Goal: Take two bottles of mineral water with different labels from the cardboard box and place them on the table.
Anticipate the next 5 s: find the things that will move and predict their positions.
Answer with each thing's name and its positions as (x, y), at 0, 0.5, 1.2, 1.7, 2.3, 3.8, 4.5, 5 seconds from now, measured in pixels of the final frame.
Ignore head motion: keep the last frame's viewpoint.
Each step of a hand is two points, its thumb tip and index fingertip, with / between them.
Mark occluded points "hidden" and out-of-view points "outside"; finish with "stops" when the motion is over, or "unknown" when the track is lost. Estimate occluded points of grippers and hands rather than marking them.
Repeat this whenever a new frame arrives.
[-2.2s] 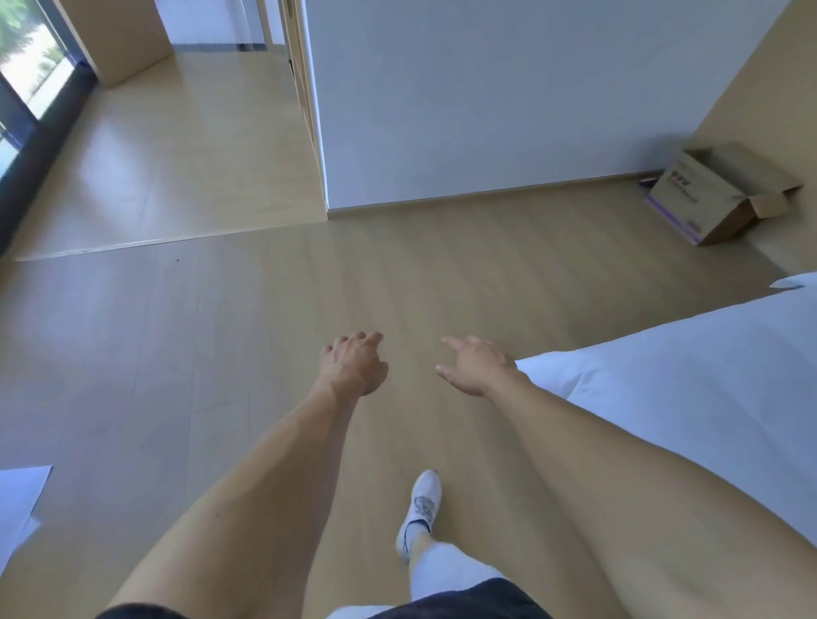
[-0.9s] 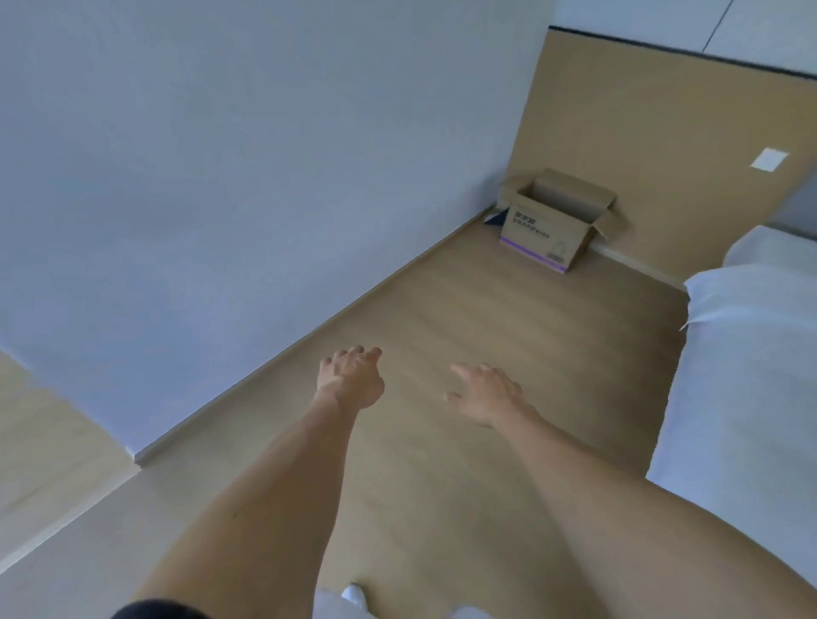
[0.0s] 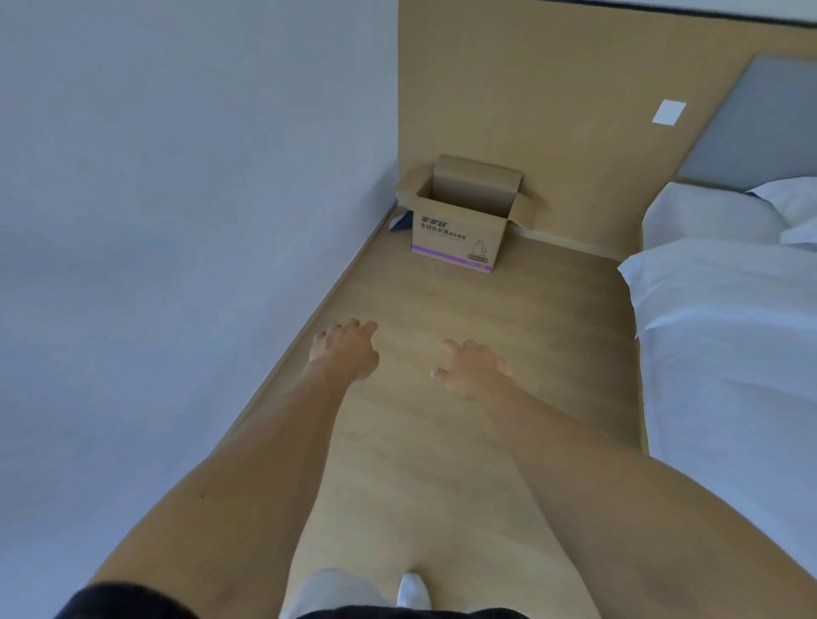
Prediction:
white-capped water bottle with orange-and-white label: hidden hidden hidden hidden hidden (434, 204) (431, 224) (452, 226)
red-capped water bottle with red-and-white label: hidden hidden hidden hidden (444, 149) (430, 239) (466, 238) (470, 236)
left hand: (367, 350)/(372, 326) (397, 236)/(400, 227) (422, 157)/(426, 155) (427, 130)/(430, 130) (445, 137)/(448, 137) (434, 201)/(440, 199) (432, 224)/(430, 227) (449, 227)/(451, 226)
right hand: (432, 369)/(443, 345) (445, 255)/(454, 244) (455, 173)/(467, 172) (460, 142)/(466, 148) (476, 143)/(484, 146) (434, 233)/(433, 230) (465, 238)/(469, 235) (467, 236)/(472, 234)

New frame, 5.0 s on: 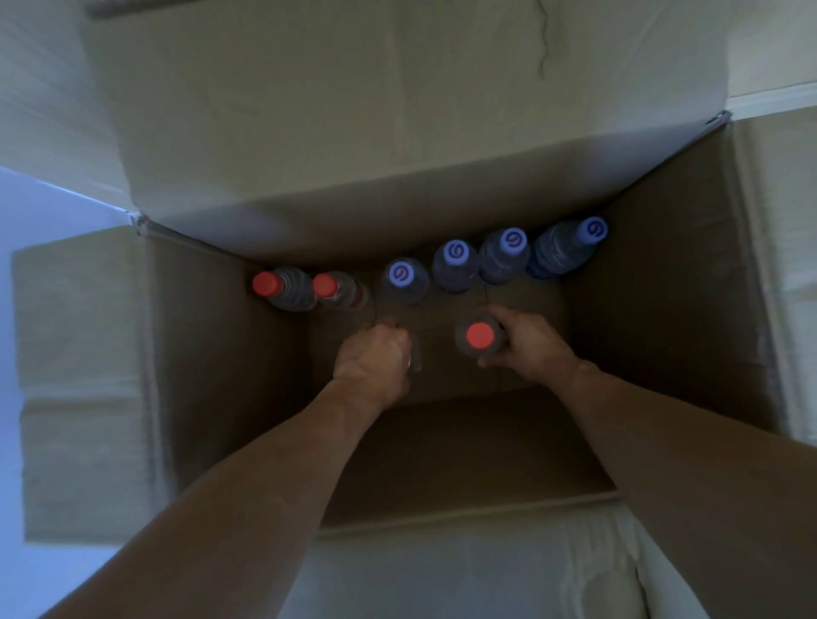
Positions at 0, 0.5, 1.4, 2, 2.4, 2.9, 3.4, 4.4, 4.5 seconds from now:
white-capped water bottle with orange-and-white label: (410, 356) (398, 354) (410, 285) hidden hidden hidden hidden hidden hidden
red-capped water bottle with red-and-white label: (481, 334) (490, 329) (551, 271) hidden hidden hidden hidden hidden hidden
left hand: (401, 370)/(399, 338) (394, 391)/(393, 319) (414, 318)/(408, 238) unknown
right hand: (482, 366)/(480, 308) (491, 361)/(486, 302) (562, 323)/(543, 243) unknown

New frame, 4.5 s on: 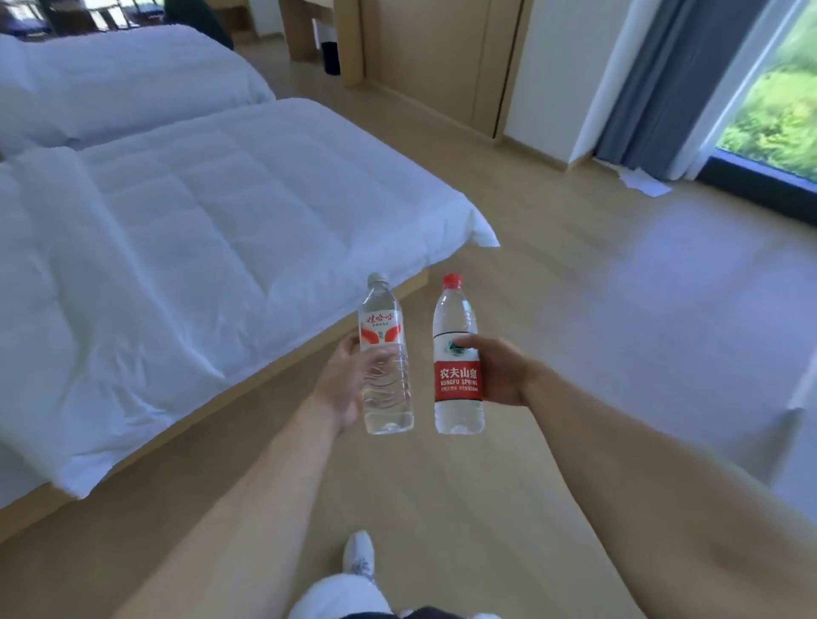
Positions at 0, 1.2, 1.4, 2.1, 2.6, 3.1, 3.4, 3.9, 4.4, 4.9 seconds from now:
white-capped water bottle with orange-and-white label: (384, 357) (570, 197) (593, 174) (569, 120) (541, 94) (526, 75) (511, 66) (468, 59) (429, 43) (396, 28)
red-capped water bottle with red-and-white label: (457, 359) (613, 216) (631, 191) (596, 126) (565, 97) (544, 79) (528, 68) (483, 56) (444, 42) (409, 30)
left hand: (400, 354)/(387, 339) (580, 191)/(572, 191) (602, 168)/(593, 167) (578, 116)/(567, 116) (548, 91)/(537, 90) (536, 67)/(519, 75) (519, 61)/(505, 66) (472, 55)/(464, 59) (433, 39)/(424, 43) (400, 24)/(392, 28)
right hand: (449, 349)/(437, 356) (613, 204)/(606, 219) (630, 180)/(623, 193) (594, 120)/(591, 127) (563, 91)/(561, 99) (542, 73)/(539, 81) (526, 63)/(523, 70) (481, 52)/(479, 60) (443, 38)/(441, 44) (407, 24)/(405, 33)

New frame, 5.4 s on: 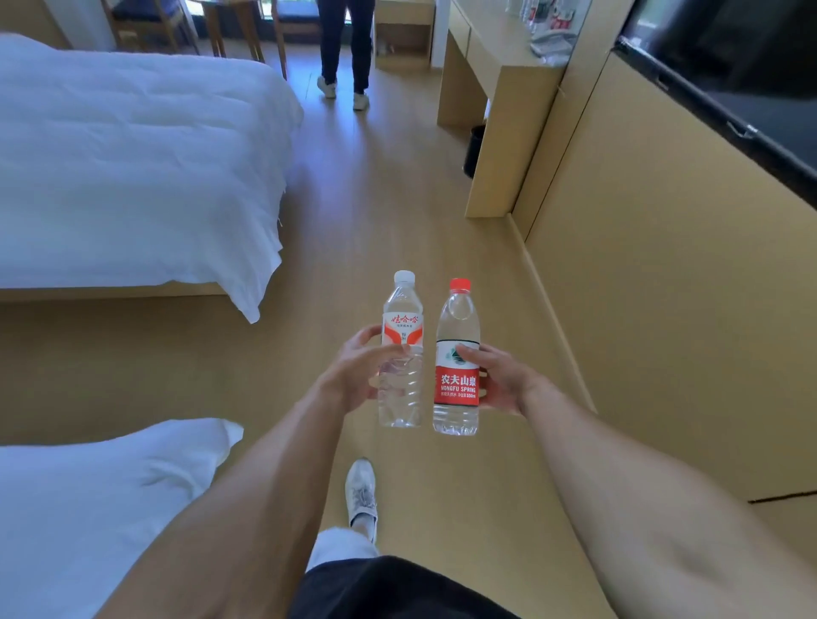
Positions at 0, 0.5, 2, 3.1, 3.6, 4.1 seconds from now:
white-capped water bottle with orange-and-white label: (401, 352) (384, 228) (388, 70) (427, 6) outside outside
red-capped water bottle with red-and-white label: (457, 361) (425, 237) (412, 74) (447, 22) (476, 9) (501, 5)
left hand: (411, 356)/(401, 334) (388, 220)/(385, 211) (390, 55)/(391, 59) outside/(429, 0) outside outside
right hand: (451, 353)/(448, 354) (420, 225)/(421, 238) (409, 62)/(410, 81) (445, 11)/(446, 28) outside/(478, 14) (498, 2)/(505, 7)

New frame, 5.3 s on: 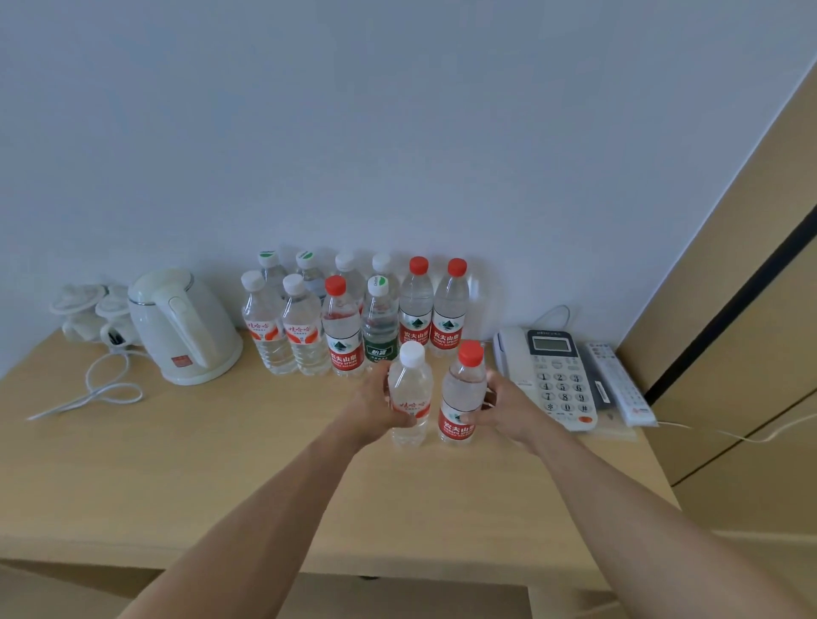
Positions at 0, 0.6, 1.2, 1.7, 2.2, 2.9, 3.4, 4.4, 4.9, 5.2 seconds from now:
white-capped water bottle with orange-and-white label: (410, 396) (404, 381) (416, 322) (414, 315) stops
red-capped water bottle with red-and-white label: (462, 396) (464, 398) (464, 397) (464, 397) (465, 373) (453, 338) (453, 338) (451, 347) stops
left hand: (415, 426)/(405, 374) (417, 362)/(420, 333) (420, 305)/(419, 280) (423, 302)/(433, 270) (395, 316)/(419, 278) (394, 318)/(421, 277) (393, 315)/(421, 276) (376, 264)/(384, 233) (381, 230)/(376, 203) (427, 235)/(423, 208)
right hand: (458, 425)/(460, 377) (453, 400)/(463, 350) (457, 400)/(463, 356) (460, 400)/(464, 348) (460, 368)/(469, 334) (448, 331)/(461, 302) (444, 330)/(459, 301) (456, 275)/(469, 250) (466, 240)/(478, 209) (502, 253)/(515, 219)

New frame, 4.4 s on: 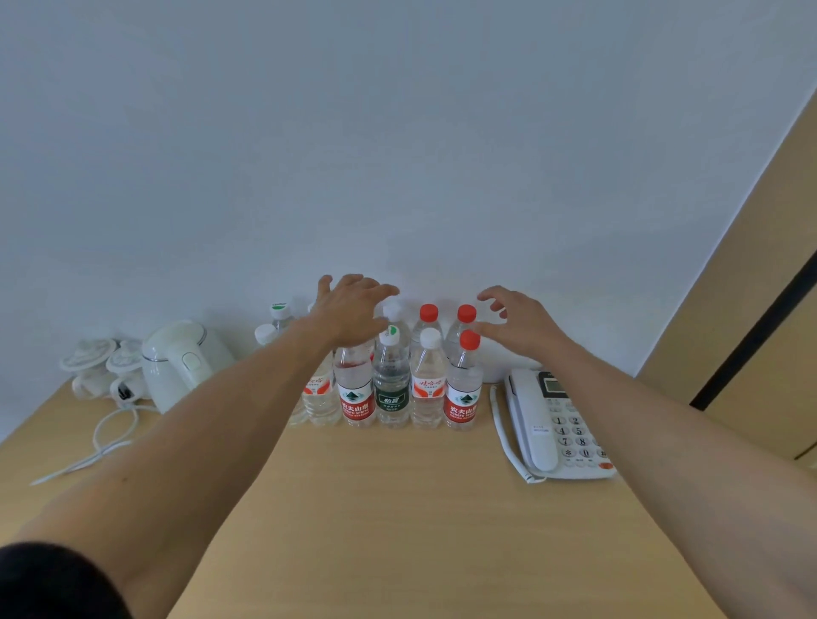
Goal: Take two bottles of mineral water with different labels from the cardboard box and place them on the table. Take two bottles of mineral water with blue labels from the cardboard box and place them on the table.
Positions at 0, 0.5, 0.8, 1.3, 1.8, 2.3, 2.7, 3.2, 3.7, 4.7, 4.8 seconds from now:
left hand: (388, 315)/(395, 284) (394, 283)/(387, 256) (438, 287)/(433, 259) (602, 340)/(603, 310) outside unknown
right hand: (468, 324)/(479, 298) (477, 290)/(487, 259) (513, 302)/(524, 268) (676, 385)/(699, 355) outside unknown

